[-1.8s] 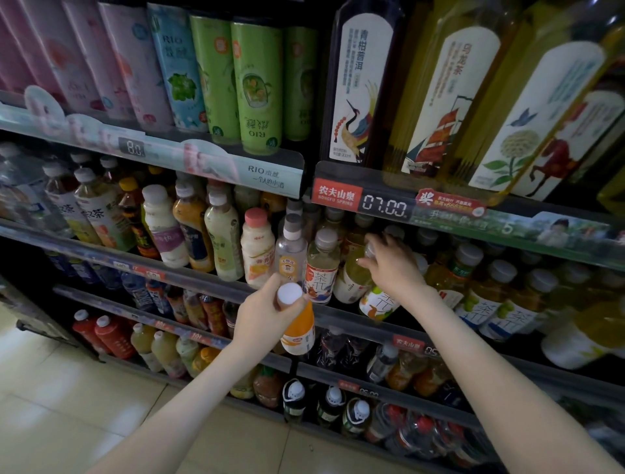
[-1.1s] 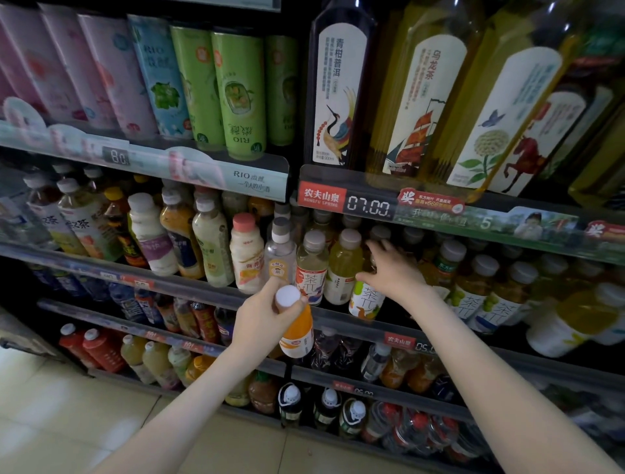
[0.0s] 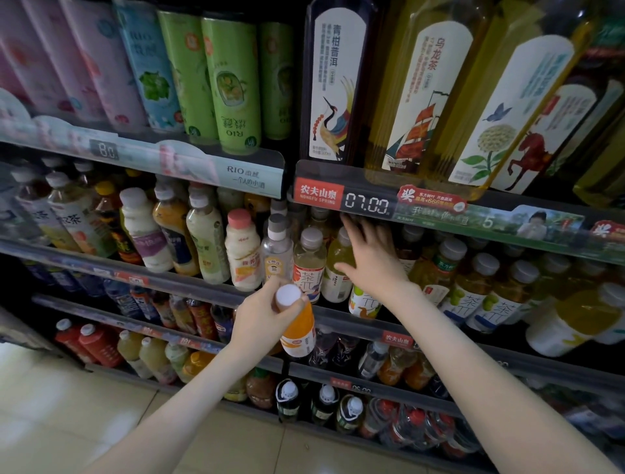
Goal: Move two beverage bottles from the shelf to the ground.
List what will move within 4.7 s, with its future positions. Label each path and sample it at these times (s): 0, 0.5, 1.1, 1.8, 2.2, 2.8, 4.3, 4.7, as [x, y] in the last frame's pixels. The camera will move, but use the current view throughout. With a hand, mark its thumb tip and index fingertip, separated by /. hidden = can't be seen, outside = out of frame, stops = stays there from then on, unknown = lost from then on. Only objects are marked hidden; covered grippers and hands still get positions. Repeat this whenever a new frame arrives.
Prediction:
orange vitamin water bottle: [297, 324] [276, 323] [285, 319] [298, 324] [315, 349] outside [438, 459] [545, 398]
small yellow-green tea bottle: [338, 269] [336, 278] [338, 278] [339, 285] [360, 298] [393, 456] outside hidden
left hand: [305, 295]/[291, 295] [286, 293]/[270, 294] [294, 288]/[281, 291] [308, 294]/[294, 292] [325, 322]/[314, 320] outside/[352, 455] [453, 422]/[424, 401] [548, 459]/[515, 387]
right hand: [334, 261]/[346, 209] [310, 256]/[321, 221] [308, 243]/[313, 216] [335, 288]/[346, 260] [357, 293]/[371, 269] [390, 452]/[390, 419] [417, 471]/[422, 419] [556, 391]/[539, 348]

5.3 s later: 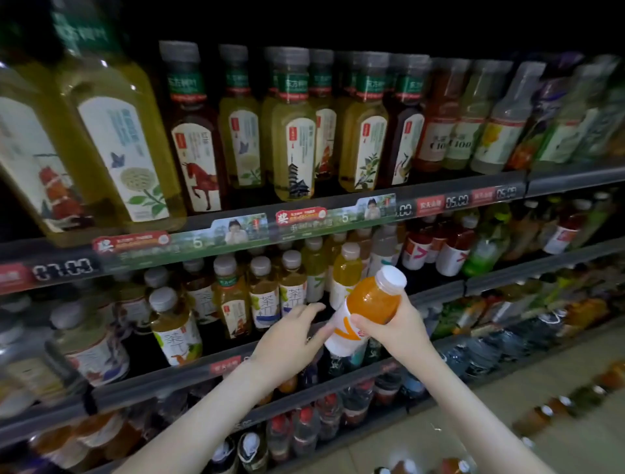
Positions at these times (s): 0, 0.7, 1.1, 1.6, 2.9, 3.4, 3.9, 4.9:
orange vitamin water bottle: [363, 311] [455, 264] [438, 260] [414, 265] [440, 263] [434, 265] [422, 255] [435, 248]
yellow vitamin water bottle: [346, 276] [350, 268] [363, 283] [357, 286] [360, 270] stops
white vitamin water bottle: [384, 250] [384, 250] [384, 250] [384, 250] [388, 255] [389, 274] [406, 275] [399, 276]
left hand: [334, 322]/[325, 296] [368, 275]/[353, 242] [366, 272]/[364, 261] [358, 274]/[340, 266] [401, 258]/[398, 243] [400, 299]/[389, 274] [412, 261]/[397, 257] [413, 254]/[399, 253]
right hand: [350, 318]/[372, 283] [438, 267]/[459, 253] [420, 268]/[432, 249] [393, 272]/[403, 257] [423, 270]/[437, 247] [416, 274]/[425, 249] [409, 268]/[414, 252] [404, 294]/[399, 267]

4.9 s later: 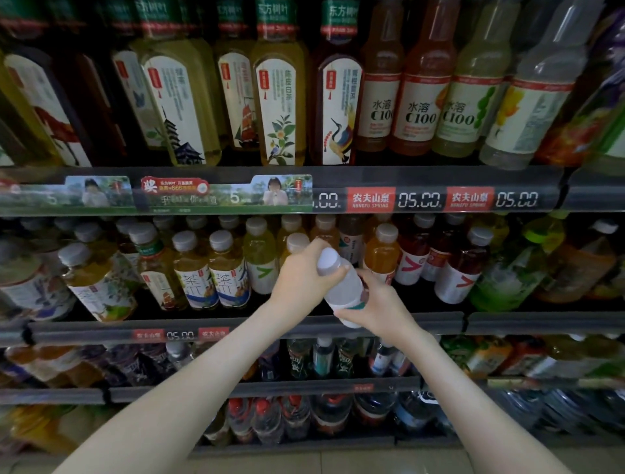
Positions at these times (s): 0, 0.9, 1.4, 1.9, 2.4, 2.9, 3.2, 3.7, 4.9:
white vitamin water bottle: [342, 286] [359, 260] [354, 250] [353, 256] stops
dark red vitamin water bottle: [463, 266] [463, 266] [462, 269] [455, 272] [443, 266] stops
left hand: [347, 262]/[332, 256] [367, 266]/[351, 223] [372, 290]/[383, 240] [384, 287]/[408, 251] [393, 290]/[407, 256] [376, 301]/[383, 263] [409, 322]/[415, 284] [397, 410]/[391, 381] outside
right hand: [335, 310]/[344, 275] [378, 267]/[404, 246] [458, 268]/[478, 231] [449, 273]/[465, 235] [439, 262]/[466, 227] [427, 312]/[446, 276] [458, 349]/[473, 318] [480, 424]/[483, 393] outside

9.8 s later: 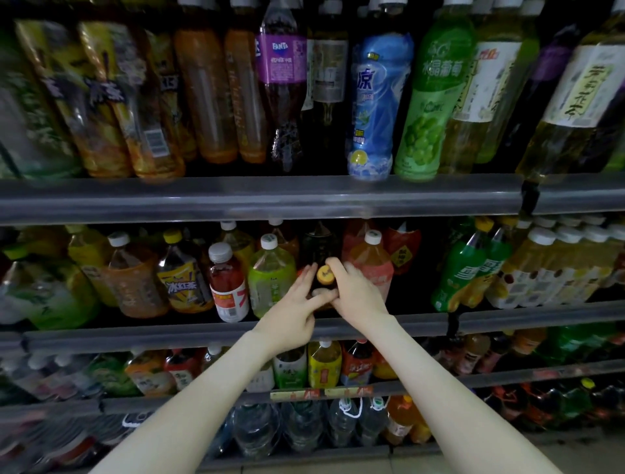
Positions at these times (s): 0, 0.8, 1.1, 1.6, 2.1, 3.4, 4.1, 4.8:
large red-label bottle with yellow cap: [324, 288] [414, 288] [415, 277] [407, 266] [414, 268] stops
large dark-green-label tea bottle: outside outside outside outside outside outside outside [348, 458]
left hand: [307, 308]/[338, 287] [360, 284]/[374, 247] [363, 291]/[382, 250] [368, 292]/[384, 250] [364, 315]/[370, 281] outside outside outside/[335, 405]
right hand: [319, 287]/[325, 261] [422, 255]/[434, 250] [420, 248]/[434, 240] [412, 273]/[423, 227] [400, 316]/[401, 279] outside outside [343, 467]/[366, 455]

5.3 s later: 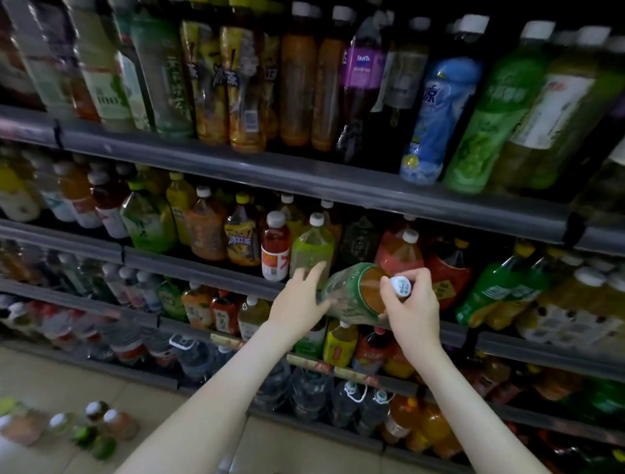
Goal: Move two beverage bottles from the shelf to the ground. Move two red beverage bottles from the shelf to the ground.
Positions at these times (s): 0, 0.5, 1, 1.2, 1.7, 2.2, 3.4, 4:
large dark-green-label tea bottle: [359, 293] [357, 261] [351, 261] [346, 257] [354, 254] stops
large lime-green-label tea bottle: [312, 250] [312, 250] [314, 249] [314, 250] [302, 262] [274, 346] outside hidden
left hand: [333, 295]/[325, 256] [311, 264]/[321, 232] [317, 261]/[327, 229] [314, 258]/[324, 231] [289, 284]/[301, 275] [278, 376]/[267, 326] outside/[224, 467] [234, 277]/[237, 259]
right hand: [383, 277]/[397, 284] [370, 240]/[379, 242] [353, 232]/[363, 223] [332, 235]/[343, 211] [295, 250]/[307, 244] [272, 318]/[284, 314] outside/[260, 469] [247, 269]/[279, 253]

